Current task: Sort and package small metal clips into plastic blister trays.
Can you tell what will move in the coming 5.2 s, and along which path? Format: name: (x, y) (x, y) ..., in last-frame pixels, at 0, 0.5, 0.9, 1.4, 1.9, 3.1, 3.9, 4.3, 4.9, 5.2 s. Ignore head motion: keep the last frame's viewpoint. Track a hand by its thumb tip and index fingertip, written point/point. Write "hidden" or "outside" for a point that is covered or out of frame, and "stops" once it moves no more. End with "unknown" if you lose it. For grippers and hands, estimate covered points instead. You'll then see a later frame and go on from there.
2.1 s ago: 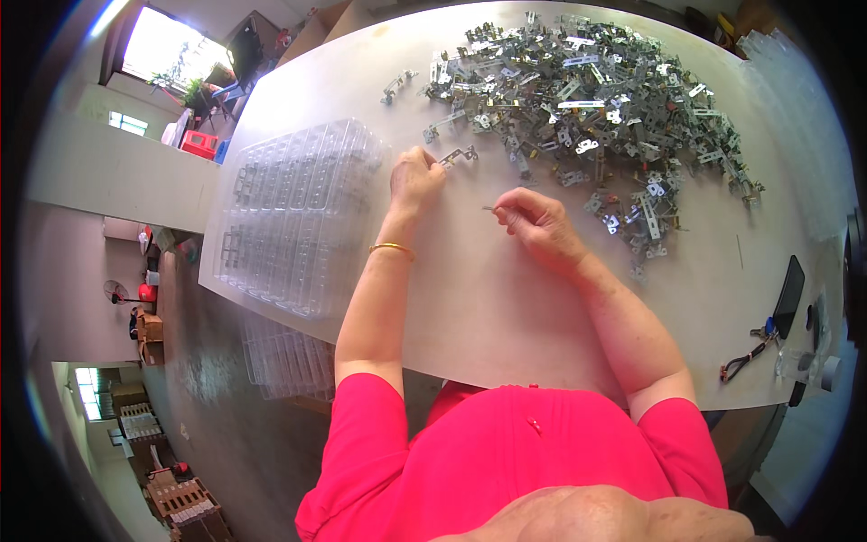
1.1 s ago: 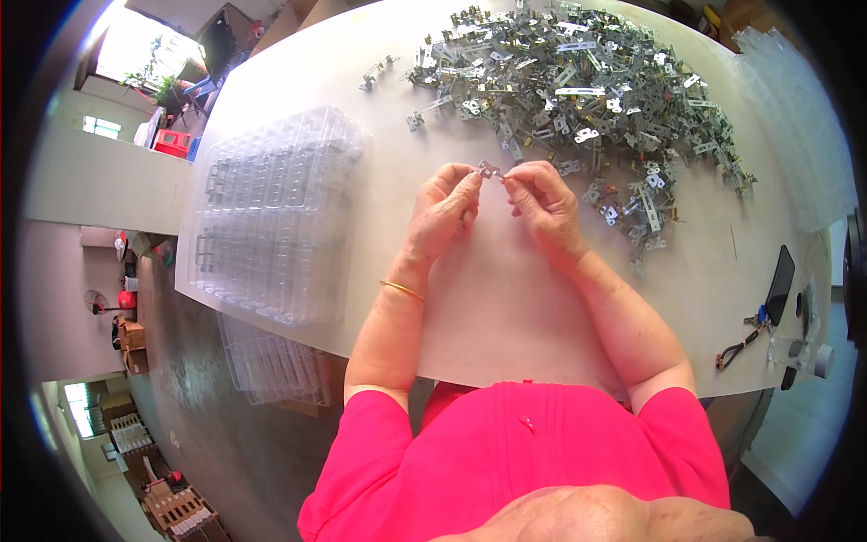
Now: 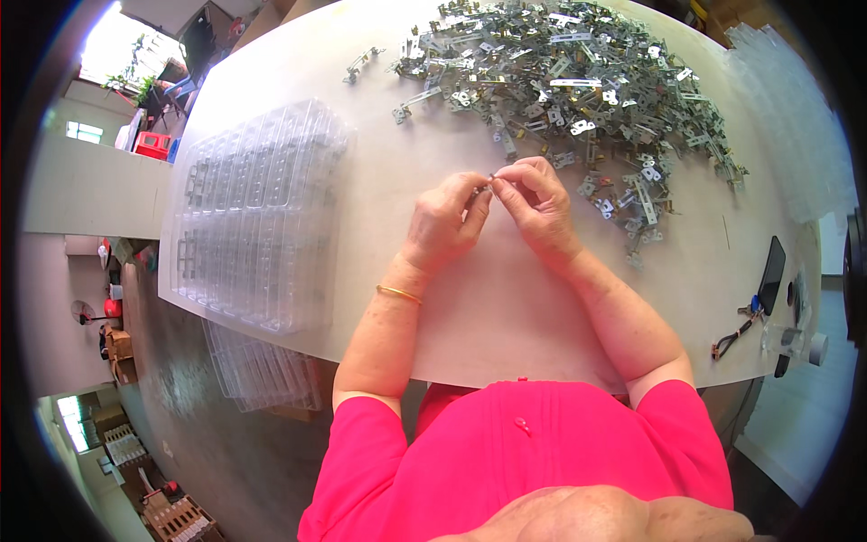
slotted metal clip: (482, 187) (469, 168) (469, 173) (494, 196) (484, 186) (468, 174) (479, 181) (488, 195) (465, 172) (474, 181)
left hand: (484, 190)/(483, 183) (456, 169)/(461, 169) (462, 175)/(464, 170) (481, 197)/(479, 190) (472, 183)/(472, 185) (461, 174)/(476, 187) (472, 185)/(469, 192) (485, 197)/(477, 196) (461, 174)/(473, 191) (471, 184)/(475, 193)

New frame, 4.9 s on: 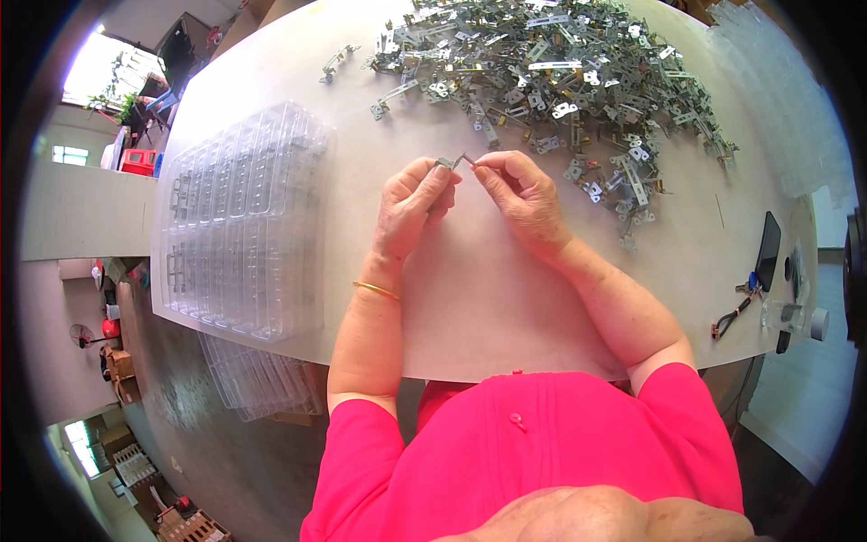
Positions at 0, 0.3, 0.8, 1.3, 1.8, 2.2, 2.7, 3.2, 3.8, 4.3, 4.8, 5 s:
slotted metal clip: (447, 164) (457, 173) (471, 190) (458, 189) (472, 164) (461, 157) (457, 151) (481, 171) (408, 123) (165, 252) (182, 254) (186, 253)
thin metal pin tool: (469, 160) (469, 163) (472, 170) (474, 166) (485, 149) (473, 161) (474, 159) (504, 144) (495, 142) (483, 160) (480, 166) (479, 166)
left hand: (442, 166)/(456, 183) (454, 176)/(458, 185) (476, 197)/(467, 196) (468, 188)/(463, 178) (461, 188)/(460, 185) (458, 176)/(449, 166) (453, 171)/(446, 166) (481, 188)/(475, 178) (406, 149)/(403, 149) (171, 259)/(169, 260) (186, 259)/(184, 261) (191, 257)/(189, 261)
right hand: (480, 175)/(478, 170) (481, 174)/(479, 168) (480, 178)/(475, 174) (482, 173)/(475, 169) (495, 159)/(493, 151) (482, 176)/(479, 169) (483, 176)/(479, 172) (511, 153)/(502, 147) (509, 154)/(500, 144) (491, 168)/(482, 160) (490, 173)/(482, 165) (490, 173)/(482, 167)

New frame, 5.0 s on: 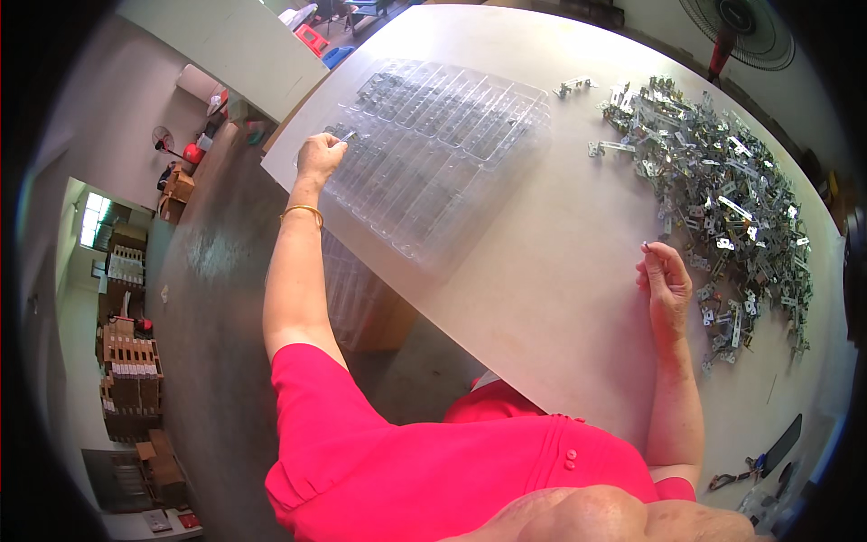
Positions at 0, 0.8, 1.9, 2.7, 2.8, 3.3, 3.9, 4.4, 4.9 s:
slotted metal clip: (737, 327) (737, 327) hidden (620, 188) (611, 191) (635, 224) (641, 239) (640, 243) (633, 225)
thin metal pin tool: (645, 245) (600, 263) hidden (599, 266) (610, 256) (646, 234) (647, 237) (665, 235) (646, 236)
left hand: (344, 144)/(339, 146) (517, 155)/(517, 146) (723, 336)/(736, 341) (636, 167)/(637, 168) (625, 173)/(628, 173) (629, 219)/(638, 215) (630, 234)/(641, 228) (637, 242)/(646, 234) (631, 223)/(638, 222)
right hand: (649, 256)/(646, 247) (614, 268)/(613, 259) (579, 291)/(585, 273) (608, 275)/(608, 270) (616, 267)/(615, 263) (649, 248)/(642, 244) (647, 250)/(650, 240) (660, 248)/(662, 247) (647, 249)/(645, 249)

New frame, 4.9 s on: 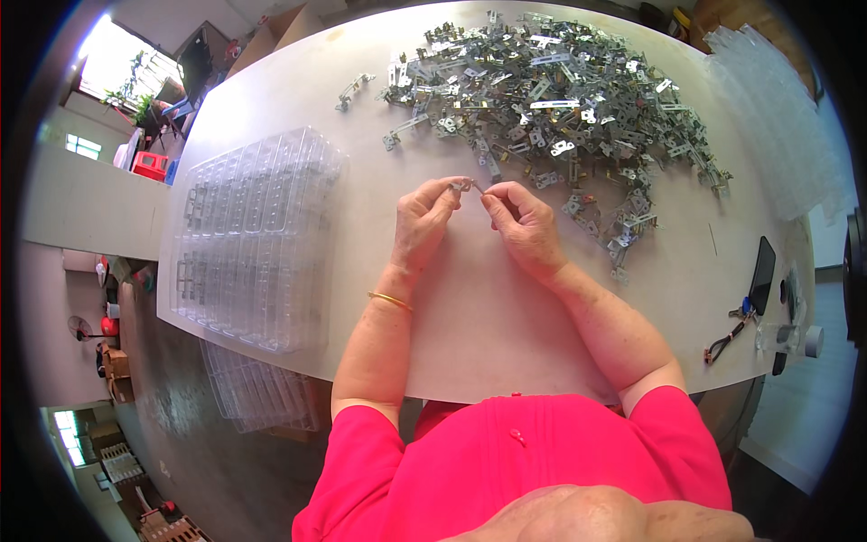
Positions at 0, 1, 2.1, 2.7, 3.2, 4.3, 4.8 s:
slotted metal clip: (461, 187) (484, 207) (463, 203) (445, 189) (463, 187) stops
thin metal pin tool: (478, 190) (480, 193) (493, 187) (487, 188) (476, 193) (496, 178) (483, 186)
left hand: (456, 188)/(465, 180) (468, 204)/(469, 200) (448, 190)/(462, 184) (445, 177)/(463, 179) (460, 187)/(457, 192) (470, 192)/(466, 200) (459, 186)/(465, 202)
right hand: (486, 201)/(486, 201) (497, 204)/(483, 200) (498, 199)/(494, 193) (495, 192)/(489, 189) (484, 205)/(480, 206) (500, 190)/(499, 186) (488, 197)/(487, 199)

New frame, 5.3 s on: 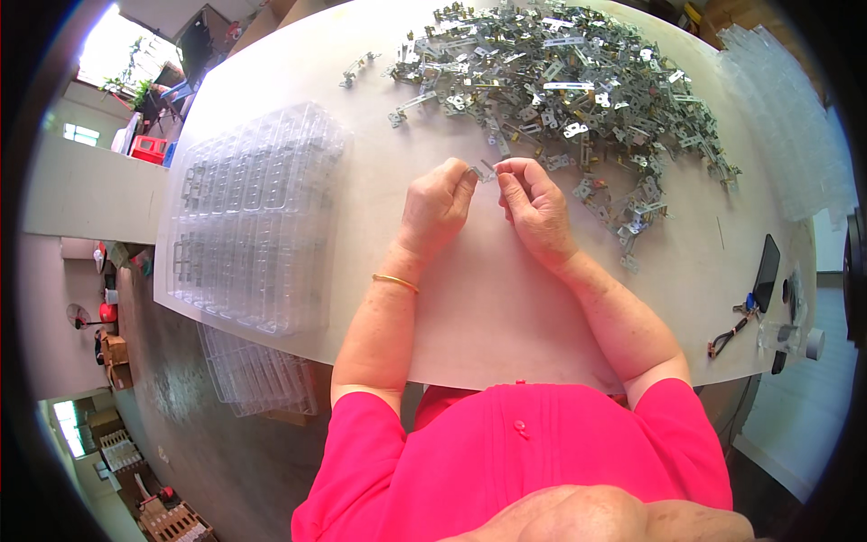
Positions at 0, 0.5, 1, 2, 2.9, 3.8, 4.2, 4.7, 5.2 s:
slotted metal clip: (480, 175) (499, 190) (475, 187) (484, 176) (455, 159) (444, 152) (448, 136) (214, 155) (201, 172)
thin metal pin tool: (489, 167) (503, 161) (496, 164) (493, 164) (482, 174) (498, 169) (505, 166) stops
left hand: (472, 172)/(466, 179) (485, 188)/(481, 189) (476, 185)/(474, 179) (484, 184)/(479, 172) (455, 177)/(445, 173) (449, 163)/(436, 158) (447, 155)/(436, 153) (216, 169)/(214, 169) (201, 176)/(198, 181)
right hand: (502, 176)/(497, 176) (511, 169)/(505, 164) (504, 174)/(499, 174) (500, 180)/(502, 177) (493, 184)/(493, 185) (507, 179)/(505, 181) (513, 173)/(509, 177) (514, 173)/(512, 179) (516, 181)/(513, 184)

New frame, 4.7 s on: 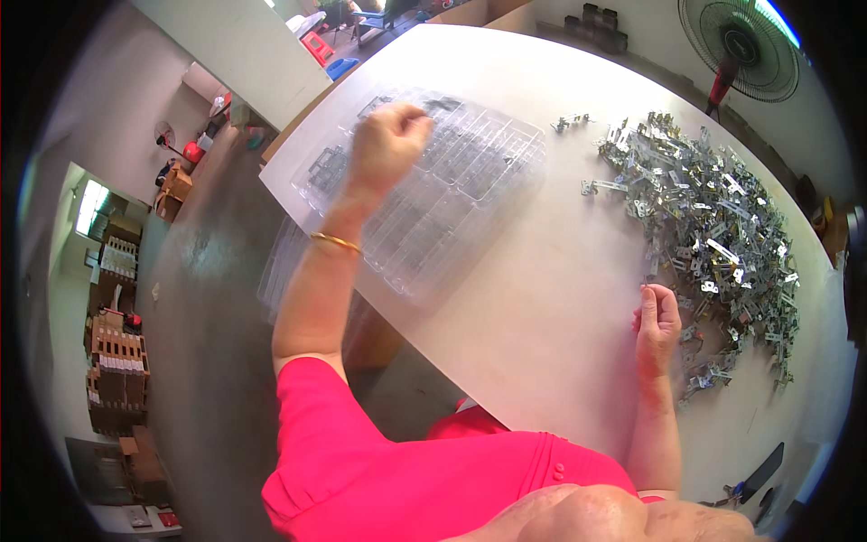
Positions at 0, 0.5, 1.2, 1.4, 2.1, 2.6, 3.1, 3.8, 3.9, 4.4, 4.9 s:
slotted metal clip: (433, 108) (387, 106) hidden hidden hidden hidden hidden hidden hidden hidden hidden
slotted metal clip: (570, 123) (570, 123) (570, 123) (570, 123) (569, 124) (568, 124) (643, 135) (645, 275) (644, 278) (642, 283) (641, 298)
thin metal pin tool: (643, 282) (643, 285) (635, 288) (633, 285) (622, 279) (620, 282) (635, 280) (659, 302) stops
left hand: (430, 121)/(425, 119) (386, 110)/(378, 112) (391, 111)/(381, 111) (428, 92)/(421, 90) (582, 122)/(579, 111) (570, 125)/(557, 117) (644, 143)/(642, 143) (637, 269)/(634, 287) (638, 273)/(635, 291) (638, 282)/(632, 294) (639, 300)/(632, 299)
right hand: (647, 289)/(642, 292) (644, 296)/(641, 297) (637, 297)/(635, 297) (635, 295)/(634, 295) (625, 291)/(626, 292) (622, 293)/(624, 293) (636, 287)/(634, 289) (659, 314)/(654, 314) (658, 314)/(653, 315) (653, 314)/(652, 313) (650, 314)/(651, 310)

